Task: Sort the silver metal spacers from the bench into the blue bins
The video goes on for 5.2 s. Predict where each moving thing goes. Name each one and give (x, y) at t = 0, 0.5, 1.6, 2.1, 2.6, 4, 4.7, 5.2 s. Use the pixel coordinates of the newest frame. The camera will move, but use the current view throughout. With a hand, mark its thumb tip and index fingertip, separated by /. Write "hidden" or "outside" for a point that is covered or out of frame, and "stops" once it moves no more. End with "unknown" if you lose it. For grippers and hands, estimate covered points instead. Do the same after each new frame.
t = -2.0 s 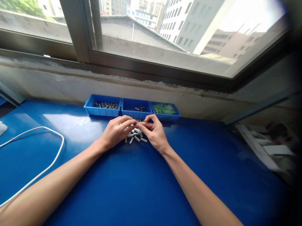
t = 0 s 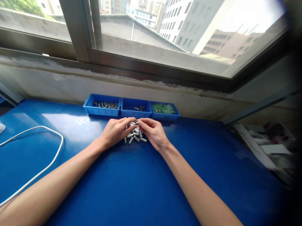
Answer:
silver metal spacer: (137, 122) (113, 109) hidden hidden hidden hidden hidden hidden
silver metal spacer: hidden hidden hidden hidden hidden (141, 121) (127, 111) hidden
left hand: (137, 127)/(136, 121) (120, 107)/(118, 110) (121, 122)/(125, 121) (122, 114)/(123, 115) (123, 113)/(121, 114) (141, 123)/(144, 121) (128, 112)/(127, 112) (125, 123)/(122, 125)
right hand: (139, 122)/(138, 120) (142, 120)/(140, 119) (142, 122)/(140, 120) (143, 121)/(140, 120) (142, 124)/(137, 119) (142, 122)/(142, 120) (141, 122)/(139, 120) (140, 146)/(143, 133)

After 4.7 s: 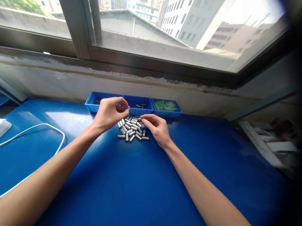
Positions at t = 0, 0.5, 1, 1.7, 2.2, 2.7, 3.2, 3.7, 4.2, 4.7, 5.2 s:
silver metal spacer: hidden hidden (144, 123) (149, 111) hidden hidden hidden hidden hidden hidden hidden
silver metal spacer: hidden hidden hidden hidden hidden hidden hidden (130, 115) (135, 119) (149, 107) hidden
left hand: (129, 109)/(129, 110) (127, 120)/(123, 122) (137, 142)/(139, 119) (137, 141)/(140, 124) (137, 135)/(134, 131) (137, 136)/(138, 132) (138, 133)/(136, 132) (131, 118)/(132, 112) (134, 123)/(135, 116) (137, 130)/(138, 128) (141, 137)/(143, 133)
right hand: (143, 119)/(141, 118) (142, 143)/(145, 130) (145, 125)/(142, 121) (150, 111)/(152, 109) (152, 112)/(151, 110) (146, 117)/(143, 116) (145, 118)/(143, 116) (144, 120)/(141, 117) (139, 123)/(135, 119) (150, 110)/(150, 107) (148, 110)/(148, 107)

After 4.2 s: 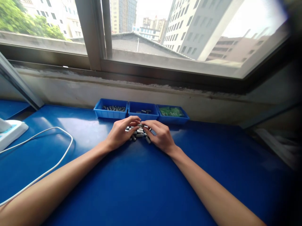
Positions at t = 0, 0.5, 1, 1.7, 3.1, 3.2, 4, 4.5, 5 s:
silver metal spacer: (141, 124) (154, 113) hidden hidden hidden hidden hidden hidden hidden
left hand: (140, 128)/(140, 121) (143, 135)/(144, 134) (146, 143)/(148, 139) (139, 125)/(136, 115) (142, 139)/(138, 140) (142, 141)/(141, 141) (143, 139)/(143, 138) (140, 127)/(139, 120) (137, 122)/(137, 117)
right hand: (145, 128)/(140, 124) (156, 115)/(155, 113) (154, 115)/(153, 113) (145, 125)/(142, 118) (150, 116)/(149, 116) (150, 116)/(149, 116) (150, 117)/(148, 118) (149, 119)/(147, 119) (143, 124)/(141, 120)

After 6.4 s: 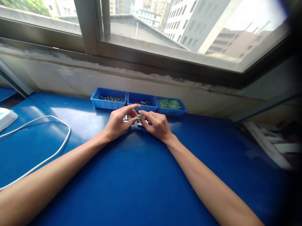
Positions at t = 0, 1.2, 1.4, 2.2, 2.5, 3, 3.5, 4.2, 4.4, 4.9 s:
silver metal spacer: hidden hidden hidden hidden hidden hidden hidden (136, 118) (137, 115) (150, 104)
left hand: (139, 117)/(140, 106) (131, 124)/(132, 123) (131, 122)/(135, 119) (139, 131)/(133, 128) (136, 128)/(133, 128) (135, 124)/(135, 123) (136, 128)/(139, 126) (137, 120)/(136, 115) (136, 119)/(136, 113) (129, 122)/(131, 121)
right hand: (141, 119)/(138, 113) (152, 106)/(153, 100) (152, 106)/(152, 102) (152, 106)/(151, 105) (152, 107)/(150, 106) (145, 115)/(142, 112) (144, 115)/(141, 112) (139, 121)/(136, 115) (140, 119)/(138, 114) (149, 106)/(150, 105)

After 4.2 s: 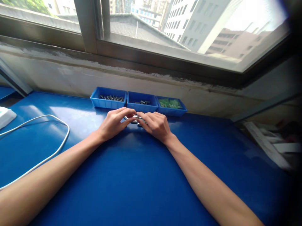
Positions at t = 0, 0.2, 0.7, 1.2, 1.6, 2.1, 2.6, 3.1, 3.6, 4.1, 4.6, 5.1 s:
silver metal spacer: (136, 117) (137, 114) (150, 104) hidden hidden hidden hidden hidden hidden hidden hidden hidden
silver metal spacer: hidden hidden hidden (127, 111) (135, 114) (136, 116) (153, 102) hidden hidden hidden hidden hidden
silver metal spacer: hidden hidden hidden hidden hidden hidden hidden hidden hidden (132, 113) (137, 116) (154, 102)
left hand: (136, 119)/(136, 114) (135, 118)/(136, 112) (129, 122)/(131, 120) (129, 112)/(130, 103) (137, 115)/(135, 106) (138, 114)/(137, 106) (138, 123)/(138, 118) (134, 122)/(137, 122) (136, 124)/(136, 125) (134, 115)/(137, 108) (137, 119)/(139, 107) (132, 122)/(129, 114)
right hand: (138, 120)/(136, 114) (140, 118)/(138, 113) (149, 105)/(150, 104) (148, 107)/(148, 102) (141, 117)/(140, 110) (138, 120)/(136, 113) (153, 105)/(154, 104) (152, 105)/(151, 106) (151, 107)/(149, 107) (150, 108)/(148, 107) (138, 120)/(137, 113) (154, 104)/(154, 104)

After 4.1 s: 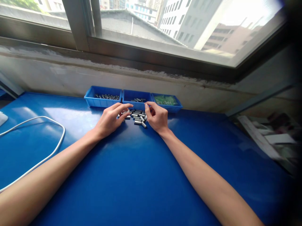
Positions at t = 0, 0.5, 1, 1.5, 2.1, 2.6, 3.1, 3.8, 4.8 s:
silver metal spacer: (128, 111) (132, 114) (150, 100) hidden hidden hidden hidden hidden hidden
silver metal spacer: hidden hidden hidden (120, 120) (124, 115) (127, 110) (132, 113) hidden hidden
left hand: (130, 113)/(133, 106) (133, 117)/(134, 105) (129, 120)/(126, 113) (125, 118)/(127, 116) (127, 117)/(127, 113) (128, 112)/(128, 102) (130, 115)/(132, 101) (124, 117)/(125, 114) (129, 113)/(131, 106)
right hand: (146, 105)/(144, 105) (134, 118)/(133, 111) (150, 102)/(150, 101) (149, 102)/(148, 103) (149, 102)/(147, 104) (139, 112)/(137, 107) (136, 116)/(132, 111) (147, 103)/(147, 100) (140, 112)/(137, 106)

